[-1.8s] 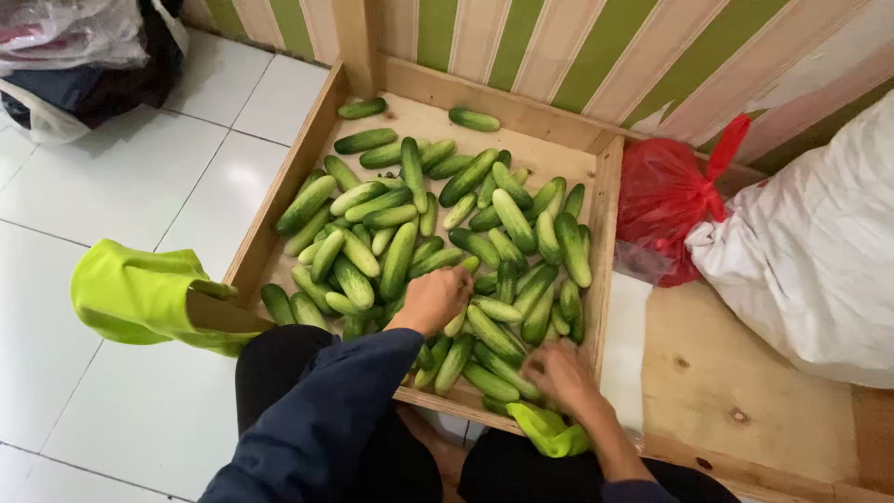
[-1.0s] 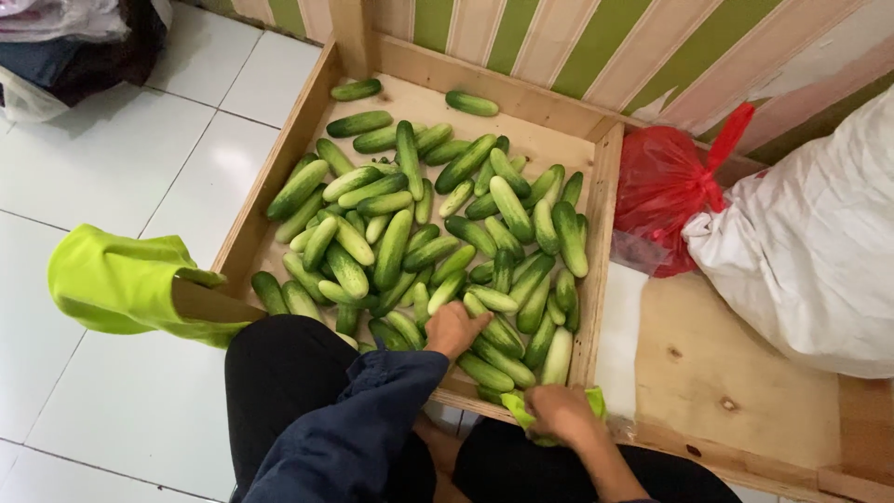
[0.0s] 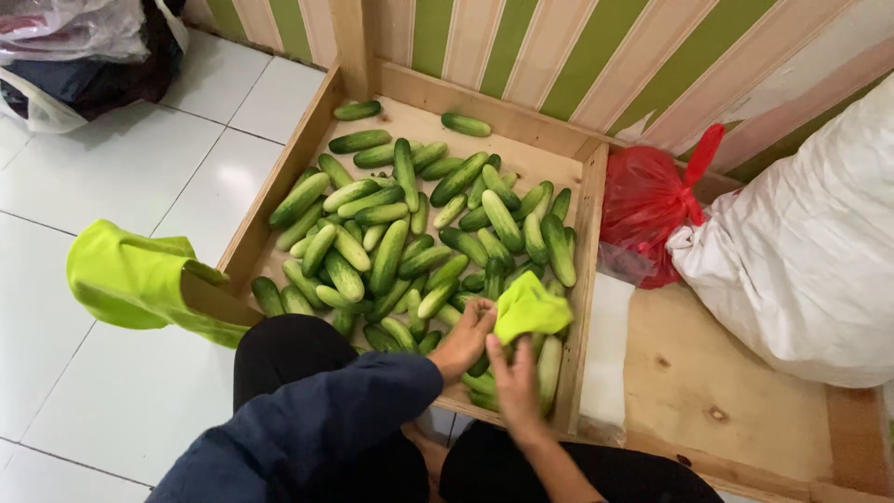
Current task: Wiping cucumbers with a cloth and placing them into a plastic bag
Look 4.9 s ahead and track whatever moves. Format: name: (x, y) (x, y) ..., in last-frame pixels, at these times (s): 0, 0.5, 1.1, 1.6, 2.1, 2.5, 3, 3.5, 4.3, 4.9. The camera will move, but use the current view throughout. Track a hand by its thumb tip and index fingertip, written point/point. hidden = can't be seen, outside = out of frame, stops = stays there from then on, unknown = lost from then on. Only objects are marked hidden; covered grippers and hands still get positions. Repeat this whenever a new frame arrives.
small lime-green cloth: (529, 309) (526, 316) (527, 323) (498, 317) (485, 321) (500, 314) (496, 324) (488, 317) (503, 320) (497, 360)
green cucumber with a pale tip: (483, 349) (499, 346) (511, 340) (489, 356) (483, 350) (492, 350) (496, 351) (489, 350) (492, 338) (498, 332)
left hand: (494, 309)/(495, 309) (505, 349)/(505, 332) (504, 328)/(509, 323) (495, 335)/(504, 331) (482, 329)/(486, 341) (485, 331)/(494, 327) (489, 340)/(504, 302) (485, 343)/(504, 305) (485, 311)/(489, 309) (505, 316)/(497, 308)
right hand: (491, 339)/(502, 318) (525, 323)/(527, 309) (553, 306)/(532, 307) (499, 328)/(501, 301) (480, 335)/(470, 321) (511, 313)/(498, 317) (521, 315)/(510, 328) (498, 322)/(500, 335) (518, 311)/(528, 292) (518, 303)/(505, 315)

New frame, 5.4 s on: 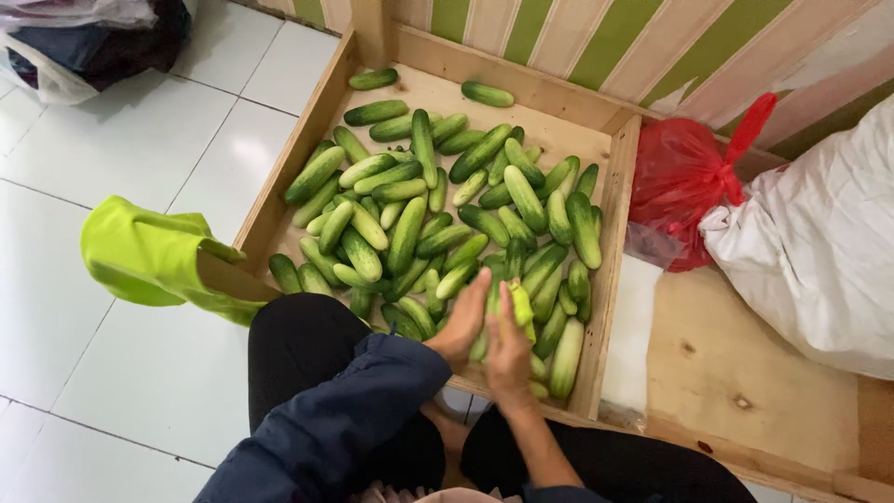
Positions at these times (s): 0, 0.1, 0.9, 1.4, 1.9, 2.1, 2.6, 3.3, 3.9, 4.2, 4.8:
small lime-green cloth: (518, 305) (515, 310) (521, 299) (519, 304) (521, 306) (490, 309) (502, 309) (501, 307) (505, 321) (502, 303) (504, 304)
green cucumber with a pale tip: (486, 324) (494, 320) (504, 354) (488, 345) (489, 347) (516, 347) (522, 339) (513, 351) (513, 347) (501, 339) (507, 339)
left hand: (495, 267)/(506, 282) (492, 278)/(511, 295) (520, 323)/(524, 303) (496, 289)/(511, 290) (498, 307)/(509, 293) (528, 341)/(535, 314) (518, 322)/(524, 306) (511, 352)/(529, 318) (511, 326)/(510, 354) (523, 314)/(535, 317) (518, 332)/(520, 314)
right hand: (493, 318)/(503, 288) (486, 325)/(508, 287) (536, 297)/(538, 272) (498, 309)/(503, 273) (497, 309)/(502, 276) (529, 296)/(526, 276) (547, 297)/(564, 273) (510, 313)/(526, 284) (540, 294)/(545, 275) (510, 315)/(511, 281) (517, 305)/(522, 277)

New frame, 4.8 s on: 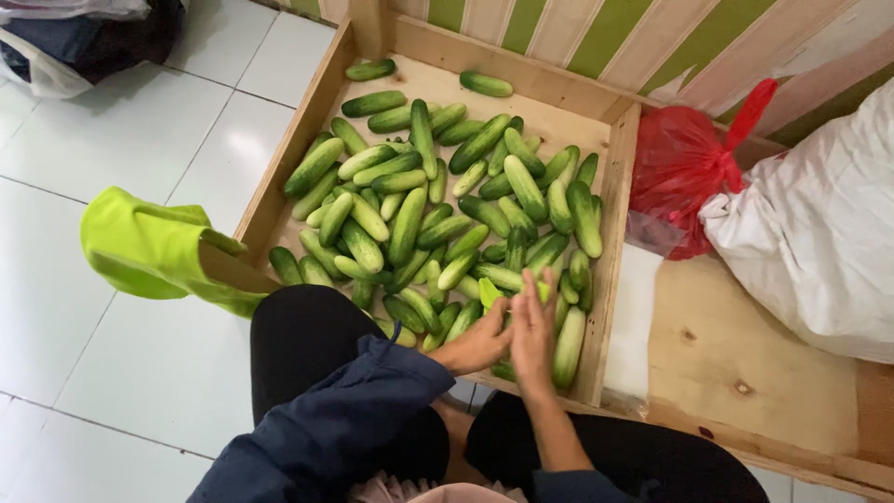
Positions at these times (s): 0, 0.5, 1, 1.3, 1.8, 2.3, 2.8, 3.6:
small lime-green cloth: (506, 295) (515, 321) (505, 295) (516, 348) (498, 366) (490, 329) (483, 293) (505, 276)
green cucumber with a pale tip: (508, 330) (524, 335) (513, 334) (517, 323) (488, 305) (479, 340) (477, 346) (474, 308)
left hand: (520, 322)/(521, 306) (520, 349)/(526, 319) (518, 322)/(517, 318) (515, 308)/(509, 297) (481, 268)/(491, 274) (509, 289)/(518, 297) (504, 298)/(512, 314) (501, 273)/(499, 280)
right hand: (519, 295)/(524, 268) (531, 289)/(526, 287) (522, 288)/(523, 268) (518, 287)/(519, 297) (511, 298)/(504, 287) (477, 299)/(479, 266) (486, 298)/(496, 265) (508, 318)/(501, 311)

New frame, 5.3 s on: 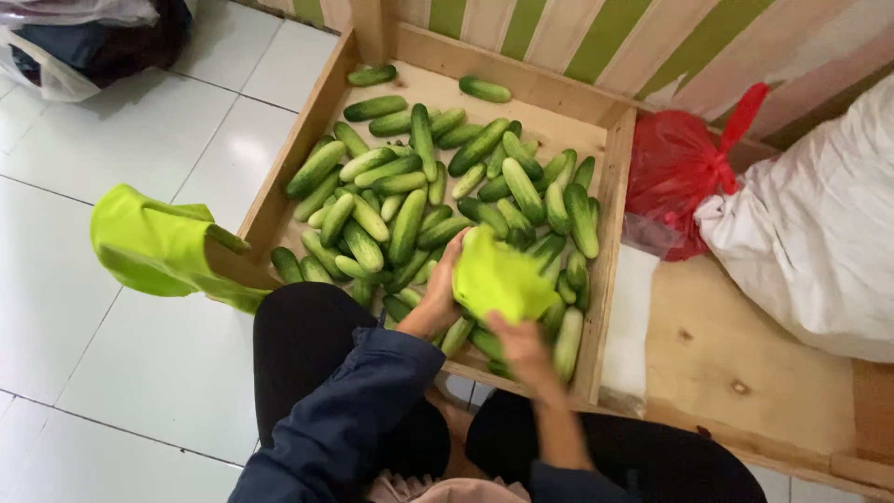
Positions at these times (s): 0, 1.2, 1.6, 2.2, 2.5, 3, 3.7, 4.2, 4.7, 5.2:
small lime-green cloth: (499, 278) (492, 261) (500, 272) (505, 271) (515, 292) (555, 307) (519, 276) (506, 283) (510, 287) (511, 279)
green cucumber with a pale tip: (471, 286) (478, 308) (487, 309) (489, 310) (496, 339) (493, 308) (503, 348) (492, 318) (499, 347) (500, 320)
left hand: (456, 240)/(469, 229) (470, 258)/(483, 257) (485, 269)/(493, 265) (487, 278)/(496, 276) (507, 297)/(516, 285) (496, 274)/(501, 271) (515, 308)/(521, 301) (496, 292)/(509, 296) (516, 301)/(526, 308) (501, 292)/(507, 293)
right hand: (516, 323)/(501, 314) (477, 278)/(463, 300) (481, 280)/(474, 301) (487, 296)/(481, 322) (522, 261)/(515, 286) (576, 289)/(561, 288) (526, 270)/(517, 277) (486, 310)/(492, 295) (527, 277)/(523, 298) (507, 295)/(522, 280)

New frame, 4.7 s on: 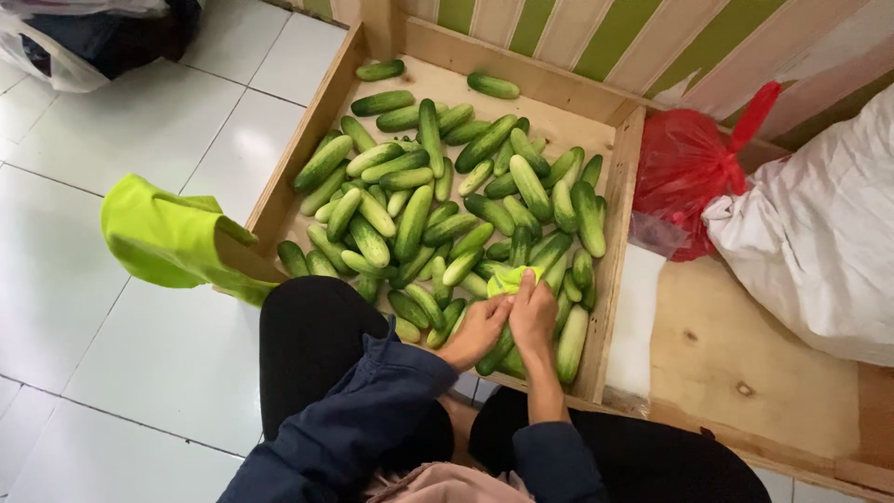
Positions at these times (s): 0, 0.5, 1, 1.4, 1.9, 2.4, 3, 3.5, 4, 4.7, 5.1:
small lime-green cloth: (511, 281) (512, 272) (526, 286) (530, 335) (523, 260) (539, 266) (548, 354) (550, 360) (541, 350) stops
green cucumber with a pale tip: (500, 340) (501, 313) (520, 316) (537, 312) (507, 302) (517, 337) (544, 356) (555, 345) (637, 336) (751, 342) (719, 323)
clear plastic bag: hidden hidden hidden hidden hidden hidden hidden hidden (635, 304) (614, 319) (621, 309)
left hand: (518, 295)/(527, 301) (502, 286)/(508, 287) (521, 297)/(532, 305) (525, 323)/(549, 292) (513, 285)/(516, 274) (529, 312)/(533, 293) (548, 368)/(560, 344) (560, 357)/(562, 332) (618, 270)/(616, 271) (621, 318)/(620, 319) (605, 300)/(604, 295)
right hand: (529, 271)/(524, 291) (509, 288)/(524, 273) (557, 265)/(546, 284) (560, 282)/(553, 297) (545, 298)/(541, 285) (533, 268)/(530, 274) (566, 310)/(559, 321) (569, 321)/(567, 316) (638, 359)/(651, 332) (711, 339)/(736, 338) (674, 327)/(700, 312)

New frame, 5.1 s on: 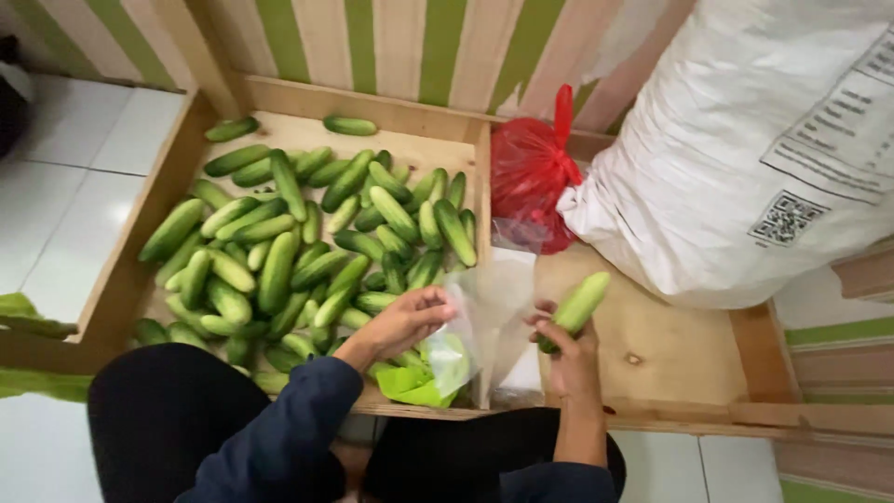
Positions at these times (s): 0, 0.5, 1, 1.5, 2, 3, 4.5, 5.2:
green cucumber with a pale tip: (574, 310) (464, 313) (440, 299) (526, 289) (608, 280) (458, 293) (439, 303) (429, 324)
clear plastic bag: (475, 319) (363, 319) (349, 290) (297, 270) (318, 278) (329, 310) (386, 317) (379, 330)
clear plastic bag: hidden hidden (287, 348) (298, 354) (526, 300) (385, 314) stops
left hand: (457, 313)/(458, 308) (361, 305)/(394, 294) (323, 265)/(341, 264) (308, 267)/(320, 267) (335, 278)/(351, 278) (313, 309)/(354, 309) (388, 319)/(380, 324) (367, 299)/(380, 298)
right hand: (537, 324)/(559, 304) (421, 332)/(444, 313) (400, 320)/(424, 288) (341, 317)/(360, 294) (574, 311)/(595, 302) (426, 314)/(442, 293) (396, 332)/(416, 309) (421, 351)/(432, 306)

